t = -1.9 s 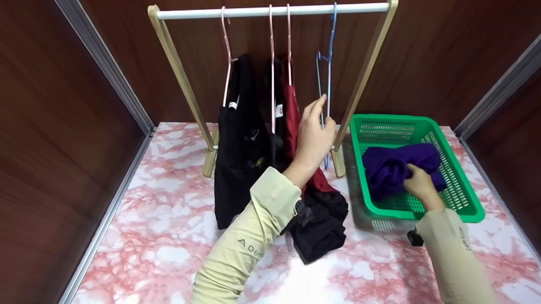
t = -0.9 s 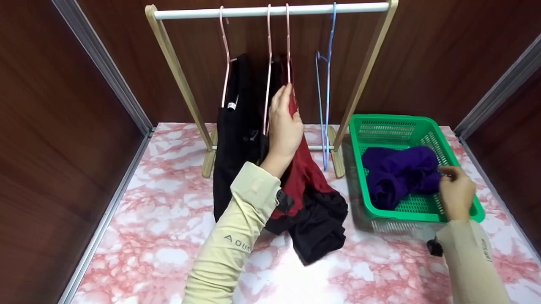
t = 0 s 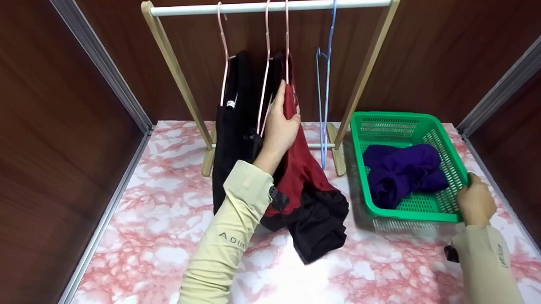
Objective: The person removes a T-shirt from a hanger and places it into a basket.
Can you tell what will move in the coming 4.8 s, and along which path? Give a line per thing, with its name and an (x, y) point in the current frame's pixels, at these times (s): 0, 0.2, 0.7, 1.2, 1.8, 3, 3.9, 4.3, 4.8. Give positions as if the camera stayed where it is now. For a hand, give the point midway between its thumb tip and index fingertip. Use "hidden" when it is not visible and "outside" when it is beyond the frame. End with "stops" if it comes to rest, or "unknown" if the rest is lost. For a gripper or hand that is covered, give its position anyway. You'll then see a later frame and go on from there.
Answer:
red T-shirt: (298, 165) (298, 165) (300, 165) (298, 164) (297, 163) (300, 161) (305, 161) (306, 166) (309, 172)
pink plastic hanger: (287, 63) (288, 64) (290, 65) (288, 65) (288, 64) (292, 63) (295, 65) (298, 78) (297, 99)
left hand: (295, 93) (298, 91) (298, 92) (293, 93) (294, 93) (298, 94) (302, 97) (307, 110) (307, 128)

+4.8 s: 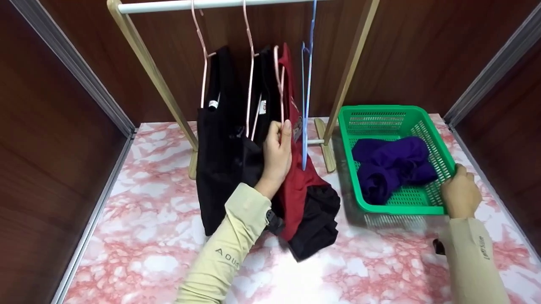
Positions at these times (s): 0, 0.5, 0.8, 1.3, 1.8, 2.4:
pink plastic hanger: (281, 97) (284, 106) (288, 108) (288, 112) (286, 114) (282, 122)
left hand: (293, 127) (295, 132) (297, 135) (297, 138) (296, 139) (290, 144)

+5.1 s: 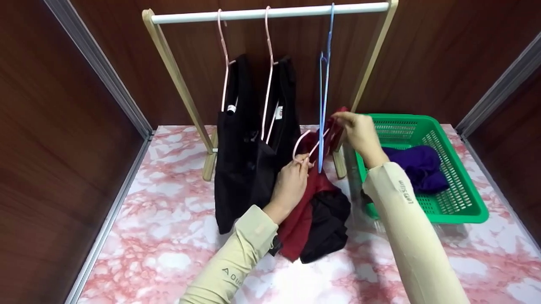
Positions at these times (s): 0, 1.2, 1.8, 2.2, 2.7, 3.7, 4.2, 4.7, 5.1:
red T-shirt: (314, 184) (309, 174) (312, 173) (312, 174) (312, 176) (298, 191) (300, 194) stops
pink plastic hanger: (311, 149) (304, 145) (307, 151) (307, 148) (305, 150) (291, 136) (291, 134) (298, 132) (302, 132)
left hand: (313, 154) (299, 151) (301, 154) (299, 154) (301, 157) (287, 147) (287, 145) (293, 146) (294, 147)
right hand: (340, 116) (359, 87) (372, 102) (372, 113) (368, 124) (318, 166) (309, 171) (315, 175) (318, 178)

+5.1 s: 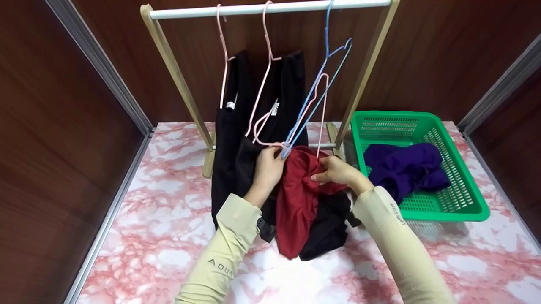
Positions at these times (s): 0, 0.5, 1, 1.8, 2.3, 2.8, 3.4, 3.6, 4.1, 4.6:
red T-shirt: (301, 193) (301, 195) (302, 195) (311, 189) (311, 189) (315, 191) (317, 192) (317, 193) stops
pink plastic hanger: (302, 129) (295, 122) (293, 116) (295, 120) (300, 121) (298, 117) (292, 109) (292, 109) (297, 118) (296, 111)
left hand: (294, 144) (292, 133) (296, 133) (299, 133) (303, 133) (302, 134) (296, 126) (297, 125) (304, 137) (303, 130)
right hand: (318, 175) (324, 184) (328, 184) (334, 164) (334, 162) (336, 167) (343, 171) (345, 175) (346, 180) (348, 188)

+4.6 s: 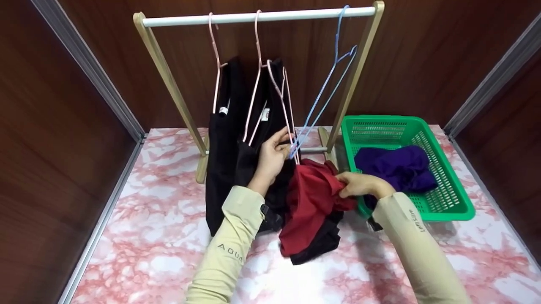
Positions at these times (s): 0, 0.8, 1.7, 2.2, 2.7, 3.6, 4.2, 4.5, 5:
red T-shirt: (311, 199) (319, 195) (340, 173) (392, 151) (449, 128) (404, 168) stops
pink plastic hanger: (287, 116) (290, 116) (287, 126) (289, 127) (289, 128) (287, 122) (287, 107) (288, 94) (291, 81)
left hand: (294, 134) (298, 133) (294, 135) (293, 136) (293, 138) (289, 129) (286, 120) (286, 111) (289, 95)
right hand: (340, 191) (344, 167) (361, 132) unknown

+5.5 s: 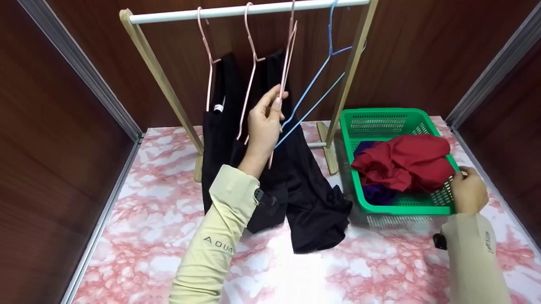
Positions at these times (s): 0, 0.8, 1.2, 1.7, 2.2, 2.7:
pink plastic hanger: (286, 76) (291, 94) stops
left hand: (285, 89) (289, 98) (293, 104) (273, 101) (254, 102) (258, 106)

